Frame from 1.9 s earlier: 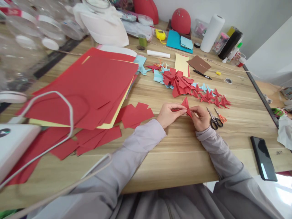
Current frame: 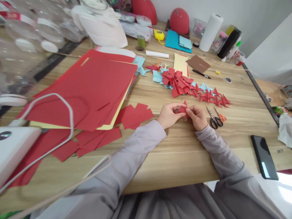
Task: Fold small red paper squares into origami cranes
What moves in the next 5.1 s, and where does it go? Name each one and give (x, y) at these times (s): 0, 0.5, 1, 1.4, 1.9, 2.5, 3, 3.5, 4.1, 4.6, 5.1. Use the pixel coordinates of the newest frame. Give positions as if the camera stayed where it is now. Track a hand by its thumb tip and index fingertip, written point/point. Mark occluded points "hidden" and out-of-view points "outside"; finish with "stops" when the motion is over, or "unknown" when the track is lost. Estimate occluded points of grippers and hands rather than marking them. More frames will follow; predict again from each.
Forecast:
red origami paper crane: (183, 109) (184, 107) (183, 109) (183, 109) (183, 108) (184, 108) (183, 108) (183, 109) (182, 111) (184, 107) (189, 104)
left hand: (188, 115)/(187, 107) (186, 110)/(184, 104) (188, 110)/(184, 104) (188, 110)/(184, 106) (187, 107)/(183, 105) (186, 105)/(184, 105) (187, 111)/(183, 108) (189, 111)/(183, 108) (186, 106)/(182, 106) (184, 107)/(182, 102) (184, 103)/(184, 103)
right hand: (186, 109)/(187, 113) (185, 110)/(185, 113) (181, 114)/(182, 117) (181, 114)/(181, 116) (181, 115)/(181, 115) (183, 112)/(183, 113) (181, 115)/(182, 117) (179, 116)/(181, 118) (187, 108)/(182, 117) (189, 107)/(186, 111) (189, 106)/(191, 108)

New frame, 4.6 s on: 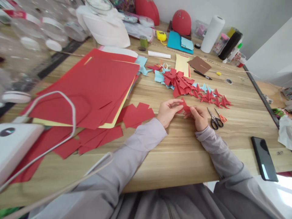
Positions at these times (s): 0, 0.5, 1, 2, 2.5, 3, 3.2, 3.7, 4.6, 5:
red origami paper crane: (185, 107) (190, 104) (190, 104) (187, 106) (187, 105) (184, 105) (184, 104) (184, 105) (184, 104) (181, 105)
left hand: (185, 107)/(183, 102) (185, 103)/(185, 104) (186, 106)/(186, 105) (184, 103)/(185, 103) (186, 108)/(188, 105) (187, 110)/(186, 107) (185, 109)/(185, 106) (186, 110)/(186, 108) (185, 107)/(185, 105) (187, 109)/(186, 108)
right hand: (190, 107)/(187, 111) (190, 106)/(192, 108) (190, 107)/(192, 108) (188, 108)/(190, 106) (188, 110)/(188, 106) (186, 111)/(187, 106) (186, 112)/(187, 104) (187, 111)/(186, 110) (186, 110)/(187, 110) (184, 112)/(186, 111)

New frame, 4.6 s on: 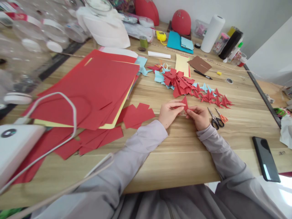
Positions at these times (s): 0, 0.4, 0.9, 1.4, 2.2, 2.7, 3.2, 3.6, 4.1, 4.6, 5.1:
red origami paper crane: (185, 104) (182, 105) (182, 106) (182, 107) (181, 107) (181, 107) (183, 108) (183, 108) (182, 107) (183, 108) (181, 110)

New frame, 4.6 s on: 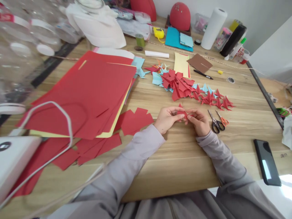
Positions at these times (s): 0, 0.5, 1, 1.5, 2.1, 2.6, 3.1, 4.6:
left hand: (187, 116)/(186, 111) (182, 112)/(183, 111) (184, 115)/(182, 109) (186, 118)/(183, 114) (184, 115)/(183, 108) (182, 109)/(183, 107) (182, 110)/(182, 108) (180, 114)/(184, 112)
right hand: (187, 117)/(187, 112) (185, 118)/(184, 116) (189, 116)/(186, 113) (185, 117)/(185, 114) (184, 112)/(185, 109) stops

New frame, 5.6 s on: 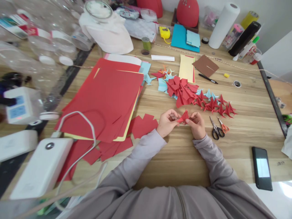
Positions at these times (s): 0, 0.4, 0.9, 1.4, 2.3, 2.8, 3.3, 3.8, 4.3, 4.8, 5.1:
left hand: (185, 120)/(177, 118) (184, 119)/(178, 117) (182, 116)/(180, 116) (184, 119)/(181, 116) (186, 122)/(184, 115) (184, 119)/(180, 115) (184, 118)/(181, 114) (183, 116)/(182, 114) (185, 120)/(185, 114) (184, 119)/(183, 120) (182, 118)/(184, 112)
right hand: (186, 120)/(190, 118) (183, 120)/(182, 122) (183, 120)/(184, 123) (183, 119)/(184, 122) (185, 118)/(185, 122) (182, 121)/(183, 124) (182, 121)/(182, 123) (183, 120)/(184, 123) (186, 117)/(186, 120) stops

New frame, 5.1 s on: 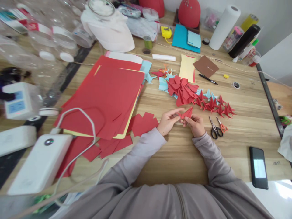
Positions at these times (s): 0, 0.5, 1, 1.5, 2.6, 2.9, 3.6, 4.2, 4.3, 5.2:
left hand: (182, 117)/(184, 112) (184, 118)/(182, 114) (184, 117)/(182, 117) (183, 115)/(182, 115) (185, 120)/(183, 117) (185, 118)/(181, 115) (180, 113)/(179, 111) (181, 114)/(179, 110) (181, 115)/(179, 109) (185, 119)/(182, 119)

